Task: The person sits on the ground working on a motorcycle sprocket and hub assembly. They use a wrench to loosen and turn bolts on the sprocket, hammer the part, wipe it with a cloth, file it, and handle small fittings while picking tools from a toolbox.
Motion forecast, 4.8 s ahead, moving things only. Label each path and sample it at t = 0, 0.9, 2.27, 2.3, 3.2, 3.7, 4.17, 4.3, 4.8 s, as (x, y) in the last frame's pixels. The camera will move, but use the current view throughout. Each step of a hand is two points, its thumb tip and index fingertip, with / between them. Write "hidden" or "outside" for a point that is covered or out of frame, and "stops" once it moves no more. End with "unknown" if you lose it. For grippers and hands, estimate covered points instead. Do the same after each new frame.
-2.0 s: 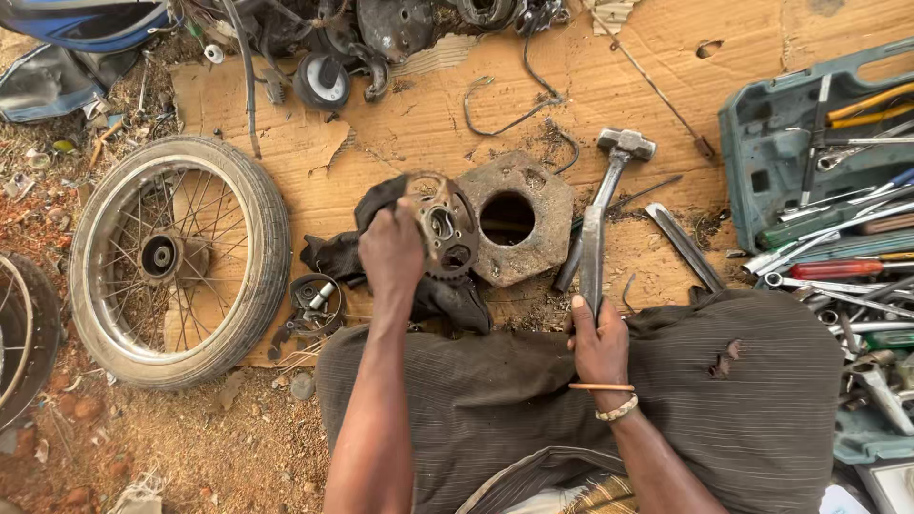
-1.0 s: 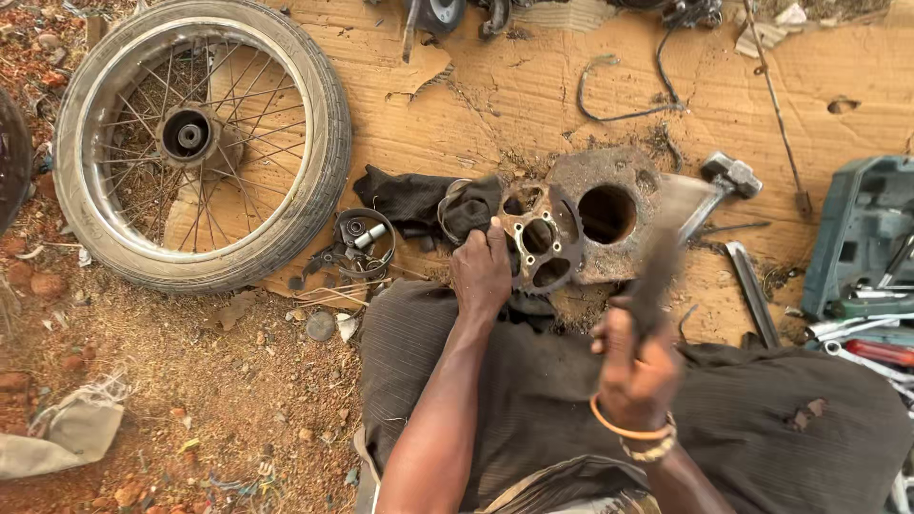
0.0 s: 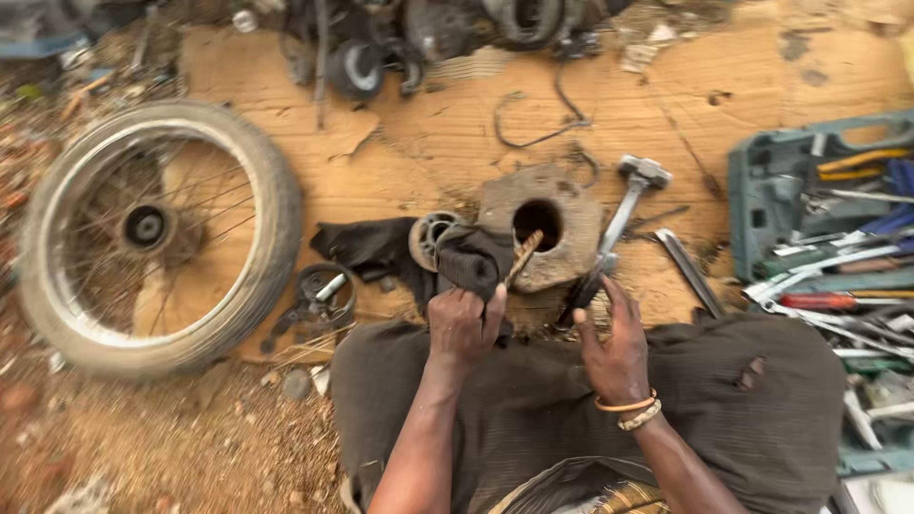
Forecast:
rusty toothed sprocket: (523, 260) (415, 276) (214, 428) stops
dark cloth rag: (421, 257) (413, 232) (591, 305) (578, 302) (555, 306) (555, 306) (513, 294) (498, 303) (563, 320)
round metal hub with studs: (434, 238) (434, 238) (434, 238) (434, 238) (462, 238) (597, 338) hidden hidden hidden
left hand: (506, 289)/(487, 308) (559, 246)/(529, 224) (453, 239)/(427, 204) (453, 244)/(418, 198) (419, 242)/(449, 208) (584, 344)/(545, 258) (565, 362)/(560, 302) (552, 339)/(561, 301) (642, 357)/(643, 335)
right hand: (576, 311)/(605, 276) (433, 269)/(416, 270) (686, 287)/(709, 276) (673, 290)/(693, 265) (612, 319)/(618, 294) (641, 326)/(590, 314) (645, 46)/(630, 25) (566, 226)/(565, 201) (635, 295)/(597, 280)

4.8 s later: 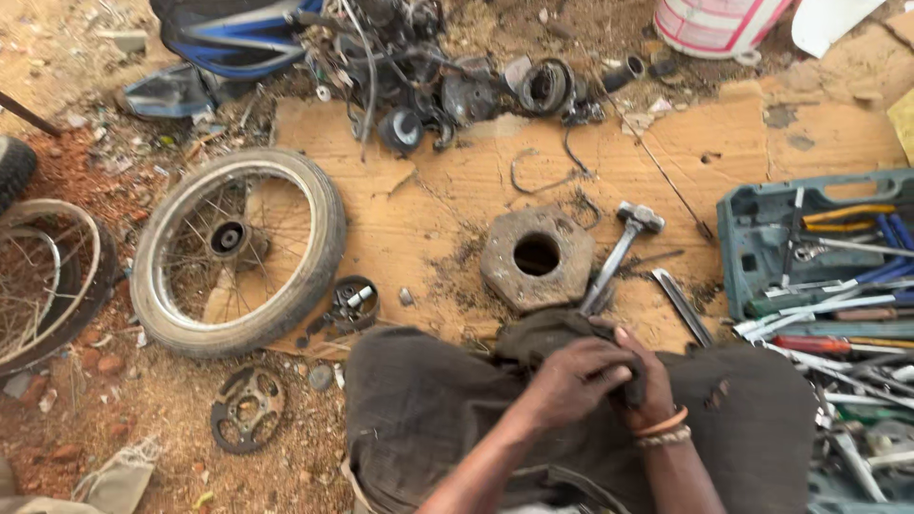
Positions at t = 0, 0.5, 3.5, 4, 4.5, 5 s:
dark cloth rag: (560, 346) (614, 331) (520, 331) stops
small metal carburetor fitting: (583, 111) (583, 111) (583, 111) (583, 111) (583, 111) (602, 159)
thin black hose: (571, 151) (571, 151) (571, 151) (571, 151) (571, 151) (570, 184)
left hand: (626, 380)/(628, 359) (575, 349)/(632, 338) (372, 251)/(331, 217) (456, 256)/(441, 240) (469, 269)/(456, 254) (478, 254)/(469, 239)
right hand: (630, 329)/(596, 314) (663, 319)/(640, 296) unknown

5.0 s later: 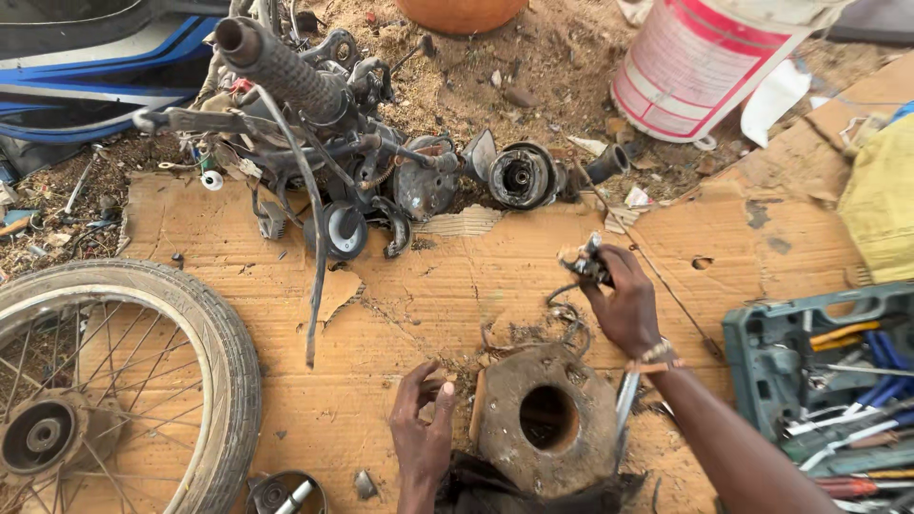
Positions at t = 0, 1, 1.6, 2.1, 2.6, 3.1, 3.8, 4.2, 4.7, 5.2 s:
small metal carburetor fitting: (588, 264) (524, 417) (597, 458) (546, 442) (489, 394) (425, 367) (417, 375) (422, 376) (451, 380) (504, 417)
thin black hose: (557, 297) hidden (527, 447) (498, 424) (447, 398) (392, 377) (386, 390) (389, 390) (411, 398) (451, 422)
left hand: (450, 386)/(434, 362) (508, 429)/(505, 391) (552, 458)/(548, 420) (493, 427)/(493, 415) (449, 406)/(440, 386) (385, 387)/(371, 376) (386, 384)/(363, 371) (390, 383)/(372, 374) (412, 402)/(398, 389) (461, 423)/(448, 411)

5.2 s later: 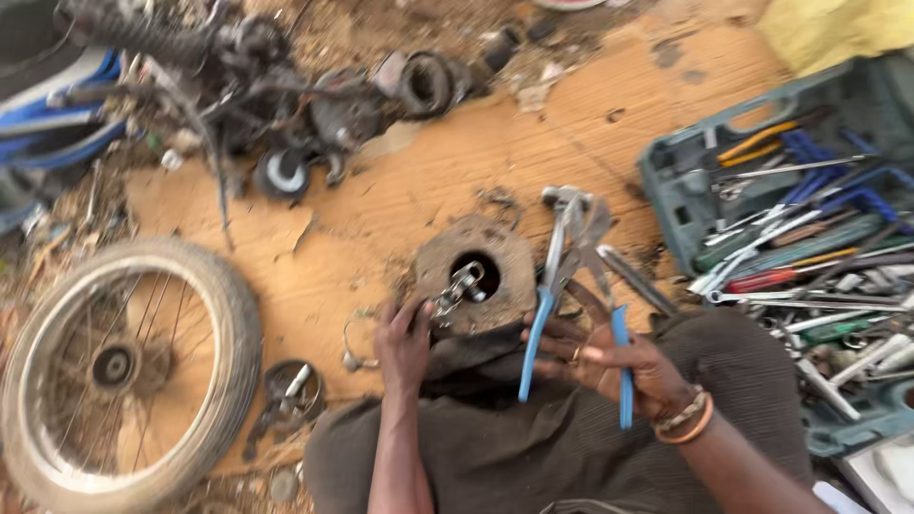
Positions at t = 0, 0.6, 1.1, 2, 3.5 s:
small metal carburetor fitting: (460, 290) (471, 296) (472, 299) (470, 305) (470, 296)
thin black hose: (420, 306) (428, 308) (427, 318) (379, 283) (656, 49)
blue-handled pliers: (578, 293) (478, 372) (462, 350) (518, 407) hidden
left hand: (430, 305)/(419, 299) (434, 308)/(426, 302) (438, 314)/(433, 305) (373, 295)/(376, 295) (450, 310)/(433, 296)
right hand: (594, 352)/(564, 281) (526, 426)/(486, 370) (505, 367)/(467, 362) (538, 441)/(523, 421) (713, 358)/(705, 313)

